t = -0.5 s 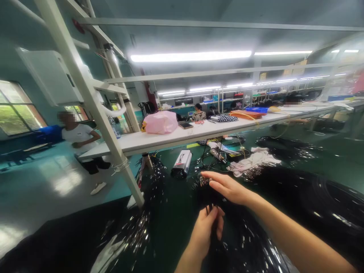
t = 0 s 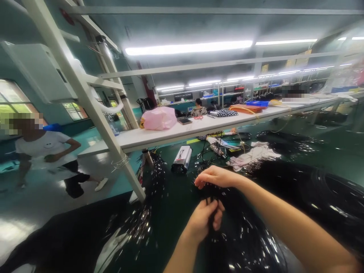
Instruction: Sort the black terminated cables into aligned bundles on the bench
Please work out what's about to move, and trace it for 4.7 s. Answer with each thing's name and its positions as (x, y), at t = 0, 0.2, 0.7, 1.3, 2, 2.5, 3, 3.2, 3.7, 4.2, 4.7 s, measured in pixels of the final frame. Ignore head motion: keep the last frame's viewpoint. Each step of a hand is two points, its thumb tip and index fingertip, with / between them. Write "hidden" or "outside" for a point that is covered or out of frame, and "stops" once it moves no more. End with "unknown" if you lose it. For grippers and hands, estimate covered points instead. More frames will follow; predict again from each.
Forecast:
bundle of black cables with metal terminals: (212, 215) (206, 211) (206, 184) (228, 244) (237, 236) (235, 190) (237, 156) (239, 119) (200, 87) (213, 213) outside
left hand: (218, 201)/(222, 209) (202, 184)/(204, 193) (184, 127)/(193, 144) (226, 227)/(218, 231) (242, 253)/(236, 237) (220, 209)/(218, 193) unknown
right hand: (197, 174)/(195, 183) (211, 168)/(207, 169) (270, 239)/(249, 237) (224, 235)/(224, 248) (250, 229)/(246, 227) (261, 199)/(256, 197) (272, 248)/(259, 237) (284, 227)/(271, 212) (256, 204)/(252, 207) (241, 178)/(220, 190) (187, 220)/(184, 221)

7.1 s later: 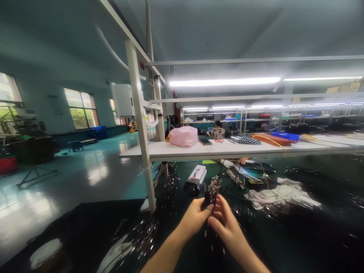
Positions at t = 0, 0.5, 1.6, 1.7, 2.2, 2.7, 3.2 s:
bundle of black cables with metal terminals: (209, 209) (214, 211) (191, 211) (183, 215) (171, 229) (169, 232) (169, 254)
left hand: (216, 204)/(218, 209) (219, 215)/(222, 223) (194, 190)/(192, 200) (184, 190)/(182, 197) (175, 204)/(171, 211) (171, 197)/(168, 204) (179, 231)/(175, 230)
right hand: (210, 215)/(211, 197) (217, 193)/(209, 191) (199, 222)/(192, 211) (189, 243)/(184, 231) (182, 252)/(179, 254) (168, 264)/(166, 259) outside

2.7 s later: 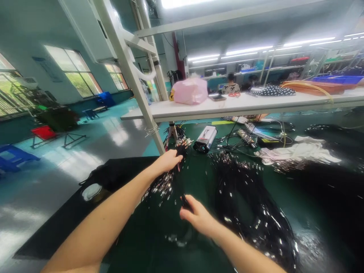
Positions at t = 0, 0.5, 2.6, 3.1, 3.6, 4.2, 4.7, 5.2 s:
bundle of black cables with metal terminals: (182, 186) (185, 196) (182, 211) stops
bundle of black cables with metal terminals: hidden hidden (229, 200) (231, 204) (210, 202) (202, 206) (219, 200) (226, 205)
left hand: (182, 156)/(179, 162) (192, 182)/(189, 181) (233, 188)/(235, 194) (241, 198)/(248, 209) (210, 176)/(212, 183) (199, 180)/(201, 184) (222, 177)/(226, 181) (235, 182)/(237, 187)
right hand: (184, 208)/(182, 204) (189, 216)/(185, 210) unknown

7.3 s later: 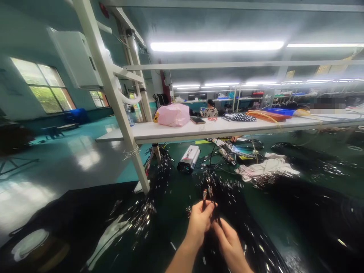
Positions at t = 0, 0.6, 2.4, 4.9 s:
bundle of black cables with metal terminals: (210, 218) (207, 220) (220, 236) outside
left hand: (215, 203)/(215, 206) (208, 203)/(211, 205) (231, 216)/(231, 223) unknown
right hand: (214, 224)/(213, 234) (208, 228)/(210, 244) (250, 233)/(241, 217) (219, 255)/outside

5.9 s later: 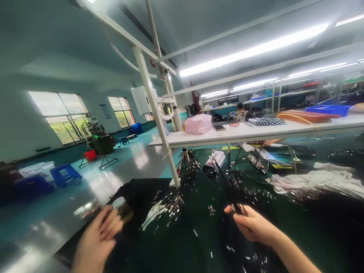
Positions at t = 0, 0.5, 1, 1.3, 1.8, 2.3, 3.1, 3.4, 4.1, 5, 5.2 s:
bundle of black cables with metal terminals: (188, 226) (188, 226) (188, 226) (188, 226) (188, 226) (188, 226) (188, 226) (188, 226) (188, 226) (193, 233) (191, 230)
bundle of black cables with metal terminals: (236, 209) (210, 190) (211, 191) (205, 189) (208, 184) (211, 183) (211, 182) (207, 180) (187, 193) (194, 221) (191, 221)
right hand: (233, 213)/(226, 210) (209, 208)/(204, 208) (214, 206)/(203, 218) (209, 188)/(208, 183) (211, 170)/(212, 171) (209, 166)/(210, 169) (207, 167)/(208, 168) (202, 169)/(203, 172) (190, 203)/(188, 206) (221, 236)/(215, 230) (237, 249)/(235, 241)

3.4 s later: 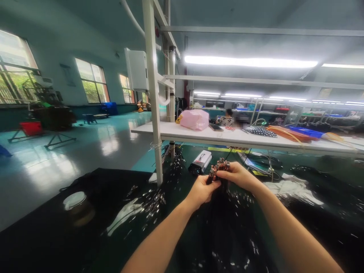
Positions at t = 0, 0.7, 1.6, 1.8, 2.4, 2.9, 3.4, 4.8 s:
bundle of black cables with metal terminals: (169, 231) (169, 231) (176, 237) (173, 235) (170, 233) (170, 232) (174, 241) (162, 245)
bundle of black cables with metal terminals: (217, 186) (184, 197) (178, 225) (174, 224) (167, 230) (169, 227) (174, 238) (161, 242)
left hand: (223, 181)/(217, 185) (180, 166)/(176, 170) (184, 209)/(184, 199) (167, 218)/(164, 209) (148, 244)/(153, 238) (162, 233)/(165, 221) (162, 245)/(170, 232) (151, 256)/(157, 244)
right hand: (217, 173)/(214, 177) (188, 210)/(185, 213) (210, 243)/(204, 236) (225, 257)/(222, 247) (226, 265)/(221, 252) (208, 248)/(201, 231) (182, 255)/(176, 240) (169, 252)/(165, 245)

